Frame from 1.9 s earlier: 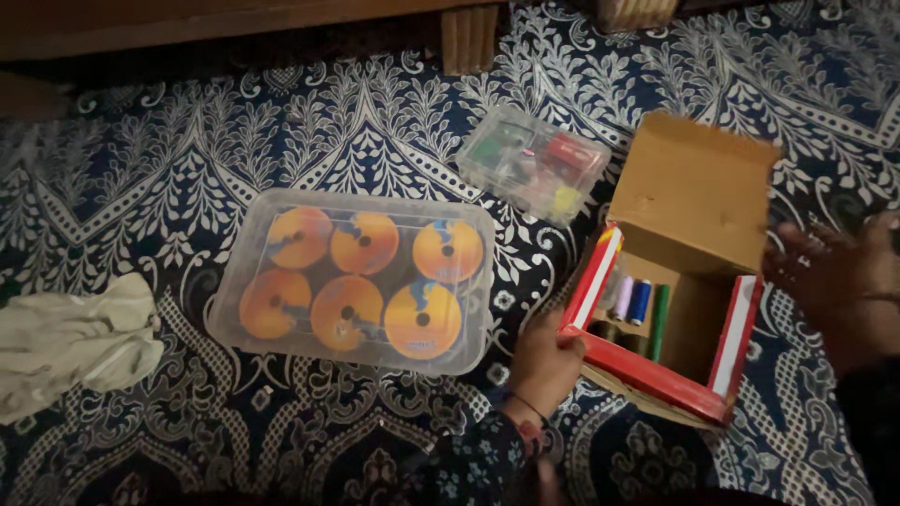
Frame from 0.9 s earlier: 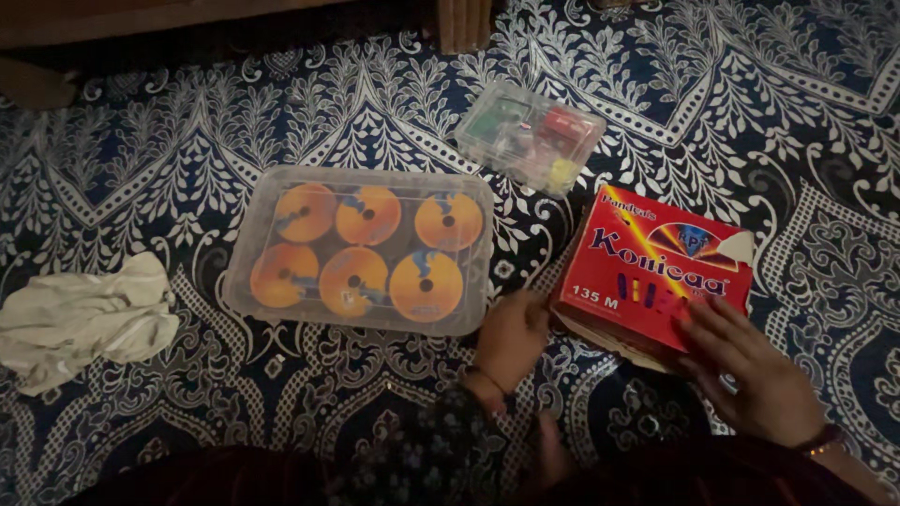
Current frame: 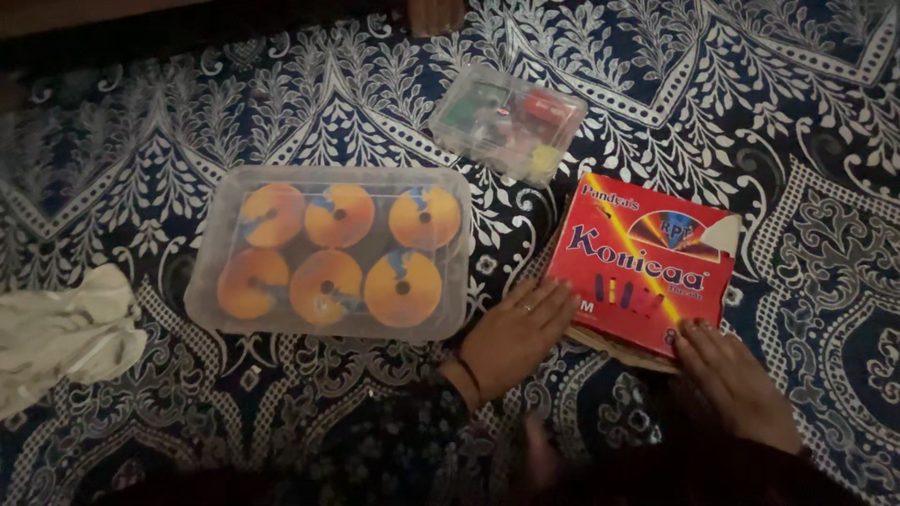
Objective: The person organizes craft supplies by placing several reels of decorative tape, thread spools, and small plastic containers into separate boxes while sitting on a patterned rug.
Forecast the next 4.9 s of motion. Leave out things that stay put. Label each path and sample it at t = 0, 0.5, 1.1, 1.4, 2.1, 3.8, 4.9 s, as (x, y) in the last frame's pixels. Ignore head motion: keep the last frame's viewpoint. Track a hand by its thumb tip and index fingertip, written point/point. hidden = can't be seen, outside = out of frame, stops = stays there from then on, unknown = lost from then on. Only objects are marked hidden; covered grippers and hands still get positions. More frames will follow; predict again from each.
red cardboard thread box: (640, 273) (634, 288) (641, 297) (638, 282) (372, 249) (368, 227) (368, 227)
purple plastic lid: hidden hidden hidden hidden outside outside (686, 178)
clear plastic tub of small bottles and packets: hidden hidden hidden hidden outside outside (678, 223)
left hand: (551, 334)/(573, 298) (588, 339)/(575, 324) (565, 261)/(527, 221) (584, 280)/(565, 264) (294, 254)/(286, 223) outside (811, 264)/(802, 212)
right hand: (682, 384)/(682, 337) (673, 366)/(674, 322) (767, 288)/(785, 267) (701, 327)/(696, 321) (465, 268)/(487, 223) unknown

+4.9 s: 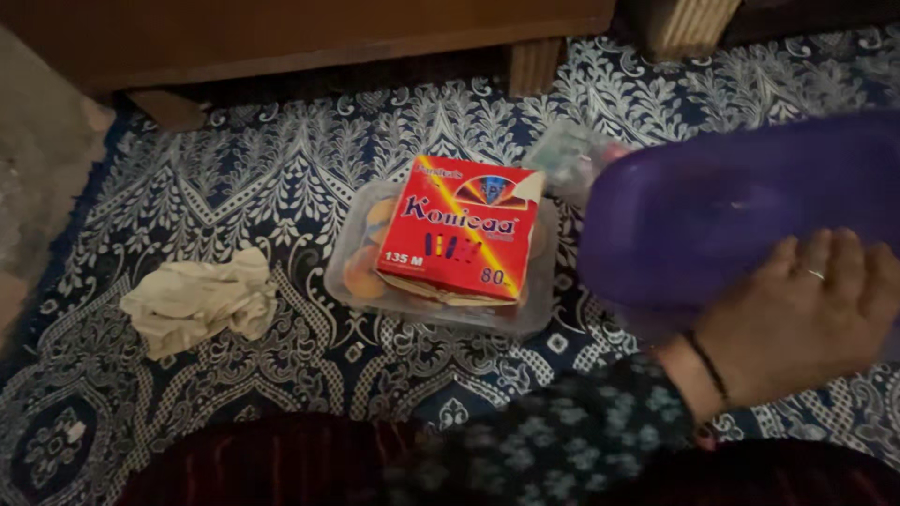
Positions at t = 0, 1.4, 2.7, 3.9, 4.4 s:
purple plastic lid: (752, 218) (683, 292) (700, 278) (696, 282) (676, 281)
clear plastic tub of small bottles and packets: (745, 260) (677, 313) (689, 304) (688, 304) (671, 302)
left hand: (871, 301)/(861, 253) (584, 316)/(562, 293) (572, 326)/(566, 317) (600, 330)/(580, 296) (801, 374)/(787, 299)
right hand: (797, 256)/(774, 261) (822, 342)/(800, 331) (812, 283)/(784, 299) (797, 322)/(787, 327) (804, 307)/(768, 323)

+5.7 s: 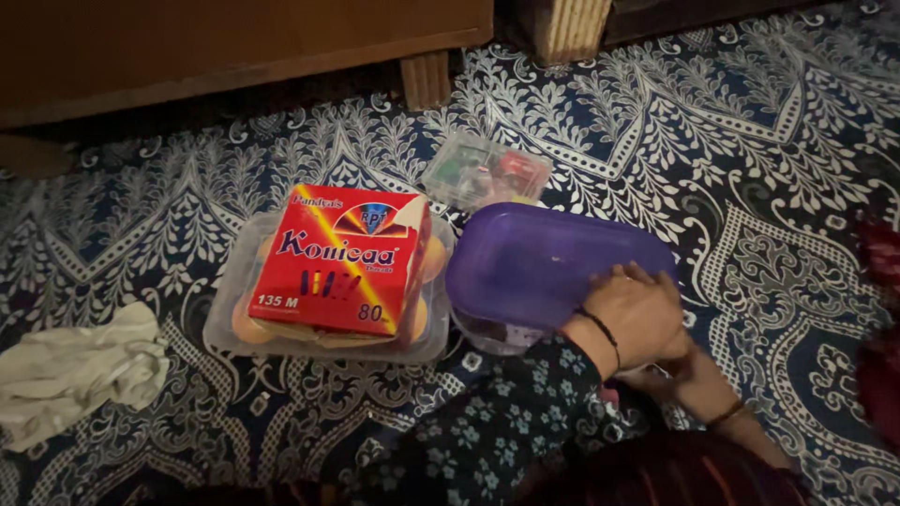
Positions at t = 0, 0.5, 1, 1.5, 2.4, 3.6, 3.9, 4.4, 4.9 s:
purple plastic lid: (562, 270) (558, 290) (561, 292) (556, 290) (567, 289) (573, 300) stops
clear plastic tub of small bottles and packets: (554, 302) (558, 310) (562, 312) (554, 309) (564, 307) (571, 316) stops
left hand: (673, 338)/(655, 276) (543, 298)/(517, 260) (474, 304)/(455, 275) (485, 312)/(458, 275) (483, 310)/(466, 283) (519, 286)/(489, 247) (543, 283)/(509, 237) (548, 286)/(509, 236) (567, 276)/(540, 220)
right hand: (638, 372)/(639, 325) (664, 328)/(669, 288) (651, 335)/(660, 292) (653, 341)/(655, 292) (654, 341)/(663, 293) (646, 344)/(670, 287) (634, 313)/(665, 261) (634, 316)/(669, 263) (611, 294)/(642, 235)

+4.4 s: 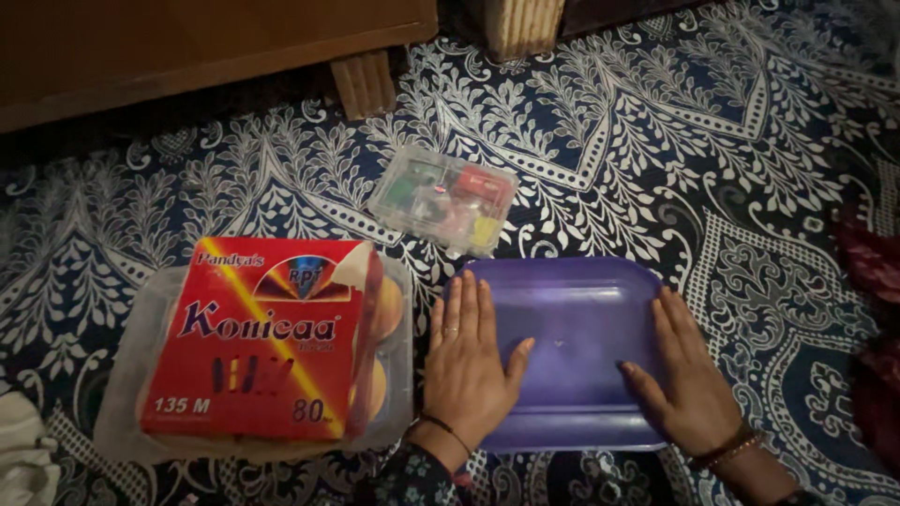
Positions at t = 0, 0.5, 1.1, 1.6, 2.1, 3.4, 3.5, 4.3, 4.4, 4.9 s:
purple plastic lid: (560, 349) (561, 362) (546, 379) (537, 387) (555, 379) (563, 343) (579, 346) (605, 417) (591, 348) (786, 343)
clear plastic tub of small bottles and packets: (560, 365) (562, 365) (555, 366) (546, 364) (532, 354) (526, 328) (541, 330) (552, 387) (565, 379) (554, 341)
left hand: (526, 340)/(476, 281) (548, 326)/(512, 259) (564, 409)/(546, 331) (541, 452)/(543, 369) (527, 422)/(532, 349) (457, 417)/(464, 358) (466, 418)/(463, 361) (487, 380)/(472, 305) (475, 367)/(448, 297) (503, 438)/(497, 416)
right hand: (627, 365)/(661, 299) (597, 336)/(627, 266) (593, 397)/(597, 323) (584, 445)/(588, 373) (576, 425)/(582, 357) (475, 412)/(486, 346) (479, 408)/(492, 326) (544, 350)/(541, 295) (620, 286)/(609, 258) (826, 312)/(841, 321)

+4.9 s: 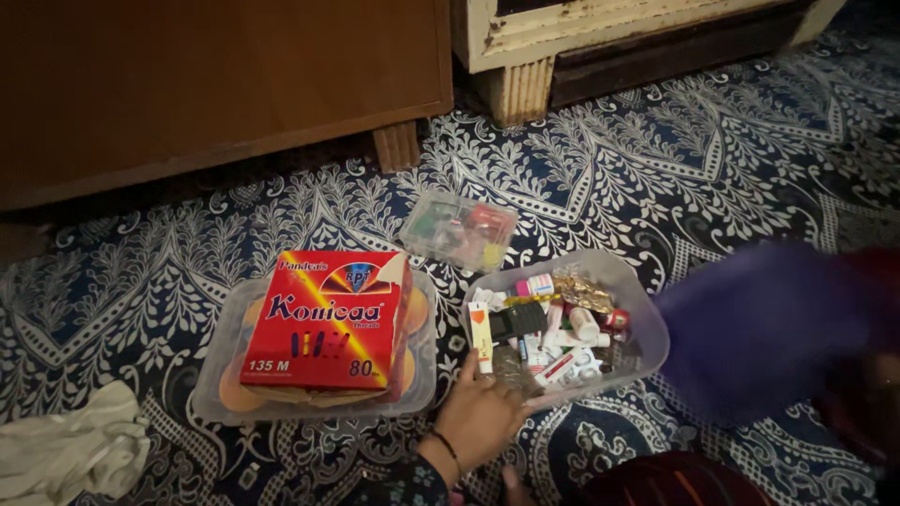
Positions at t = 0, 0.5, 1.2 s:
purple plastic lid: (759, 332) (750, 352) (750, 352)
clear plastic tub of small bottles and packets: (565, 330) (557, 354) (571, 334)
left hand: (527, 410)/(521, 396) (518, 412)/(509, 410) (538, 403)/(535, 390)
right hand: (801, 314)/(816, 321) (631, 321)/(640, 305) (555, 316)/(550, 308)

